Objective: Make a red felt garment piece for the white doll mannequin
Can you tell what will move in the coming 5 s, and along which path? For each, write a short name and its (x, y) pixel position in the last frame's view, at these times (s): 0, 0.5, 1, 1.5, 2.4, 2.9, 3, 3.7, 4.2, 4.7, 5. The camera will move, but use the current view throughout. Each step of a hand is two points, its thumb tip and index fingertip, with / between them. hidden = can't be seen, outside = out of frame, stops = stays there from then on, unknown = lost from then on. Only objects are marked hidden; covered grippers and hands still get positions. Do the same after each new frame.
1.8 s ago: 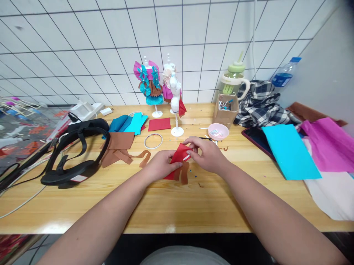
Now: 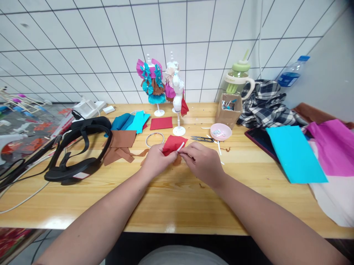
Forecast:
red felt piece with brown trim: (174, 145) (173, 144) (175, 146) (173, 144) (174, 149) (173, 153) (172, 152) (173, 153) (172, 152) (172, 149) (172, 149)
large turquoise sheet: (296, 154) (296, 154) (302, 139) (307, 127) stops
right hand: (184, 154)/(179, 153) (200, 152)/(202, 147) unknown

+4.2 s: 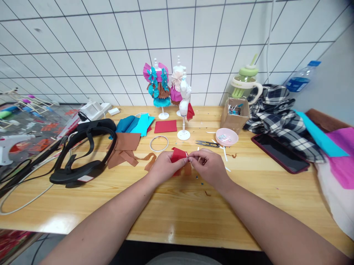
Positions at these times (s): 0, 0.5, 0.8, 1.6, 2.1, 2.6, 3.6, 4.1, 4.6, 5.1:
left hand: (190, 159)/(188, 163) (186, 158)/(188, 161) (186, 158)/(188, 161) (187, 161)/(184, 167) (186, 162)/(185, 167) (186, 163)/(183, 169) (187, 161)/(187, 165) (187, 164)/(186, 171) (187, 165)/(190, 170) (190, 165)/(189, 167)
right hand: (192, 159)/(188, 158) (190, 161)/(184, 159) (190, 160)/(185, 159) (191, 161)/(188, 161) (191, 162)/(189, 162) (191, 164)/(189, 163) (191, 163)/(188, 161) (191, 165)/(189, 165) (196, 159)/(196, 159) (210, 147)/(209, 147)

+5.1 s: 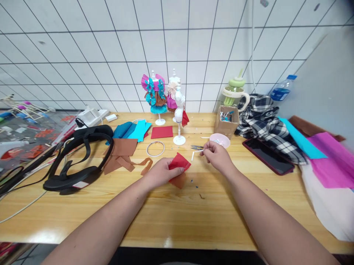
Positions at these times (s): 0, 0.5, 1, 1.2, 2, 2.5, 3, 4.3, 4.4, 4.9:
red felt piece with brown trim: (179, 164) (178, 167) (179, 174) (177, 175) (181, 169) (180, 170) (183, 170) (184, 167) stops
left hand: (185, 170)/(184, 171) (185, 166)/(185, 167) (183, 189)/(190, 173) (178, 189)/(186, 174) (170, 177)/(166, 175) (171, 176)/(169, 175) (180, 179)/(176, 176) (179, 180)/(178, 178) (179, 180)/(178, 178) (182, 178)/(179, 178)
right hand: (204, 152)/(204, 152) (209, 147)/(206, 147) (187, 169)/(183, 160) (188, 168)/(186, 159) (177, 195)/(179, 191) (191, 180)/(187, 175) (193, 181)/(190, 177) (194, 172)/(199, 174) stops

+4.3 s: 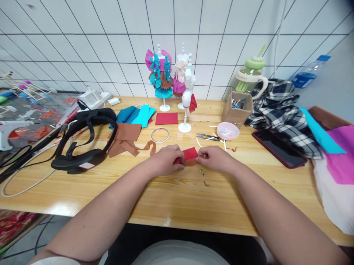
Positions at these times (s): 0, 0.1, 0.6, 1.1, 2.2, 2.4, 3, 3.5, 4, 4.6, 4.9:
red felt piece with brown trim: (189, 155) (188, 155) (189, 154) (188, 154) (184, 154) (180, 157) (176, 155) (177, 154) (178, 154) (180, 160) (179, 160)
left hand: (182, 167)/(182, 165) (182, 167)/(182, 165) (186, 165)/(182, 164) (188, 161)/(181, 159) (189, 158)/(185, 144) (188, 160)/(179, 144) (189, 152)/(187, 151) (187, 151)/(186, 151) (187, 151)/(186, 152) (162, 141)/(161, 139) (160, 140)/(160, 141)
right hand: (198, 159)/(203, 162) (198, 159)/(203, 162) (198, 159)/(202, 162) (197, 159)/(201, 162) (197, 157)/(201, 159) (196, 154)/(195, 154) (194, 153)/(192, 153) (192, 158)/(191, 157) (199, 143)/(197, 144) (195, 154)/(196, 146) (199, 156)/(197, 156)

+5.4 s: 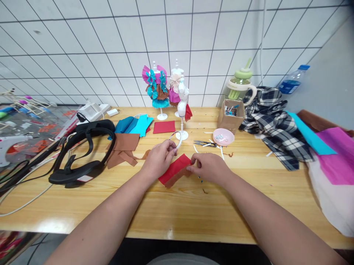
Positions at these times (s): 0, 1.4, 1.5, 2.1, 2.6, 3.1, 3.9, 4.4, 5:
red felt piece with brown trim: (176, 170) (185, 170) stops
thin white tape roll: (175, 142) (182, 146) (182, 146) (182, 151) (181, 153) (177, 158) (164, 144) stops
left hand: (176, 150)/(176, 150) (186, 161)/(190, 159) (186, 161)/(190, 160) (185, 161)/(188, 161) (184, 160)/(185, 162) (182, 160)/(183, 165) (189, 157)/(187, 162) (189, 159)/(192, 158) (189, 160)/(194, 158)
right hand: (190, 167)/(194, 165) (191, 157)/(191, 151) (191, 157)/(191, 153) (191, 156)/(189, 157) (191, 156)/(188, 151) (190, 159)/(189, 163) (191, 157)/(190, 160) (195, 154)/(191, 150) (193, 157)/(191, 159)

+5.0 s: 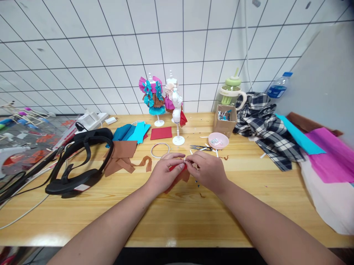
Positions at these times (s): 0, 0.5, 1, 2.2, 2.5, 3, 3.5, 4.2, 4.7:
left hand: (185, 164)/(190, 163) (185, 165)/(191, 163) (181, 162)/(181, 166) (182, 165)/(184, 168) (183, 166)/(185, 167) (182, 166)/(187, 167) (182, 166)/(186, 167) (182, 170)/(185, 168) (182, 173)/(183, 170)
right hand: (189, 162)/(187, 163) (189, 162)/(187, 163) (185, 164)/(181, 164) (186, 164)/(185, 165) (189, 159)/(192, 160) (205, 152)/(197, 149) (186, 161)/(183, 160) (191, 162)/(188, 164) (190, 166)/(189, 168)

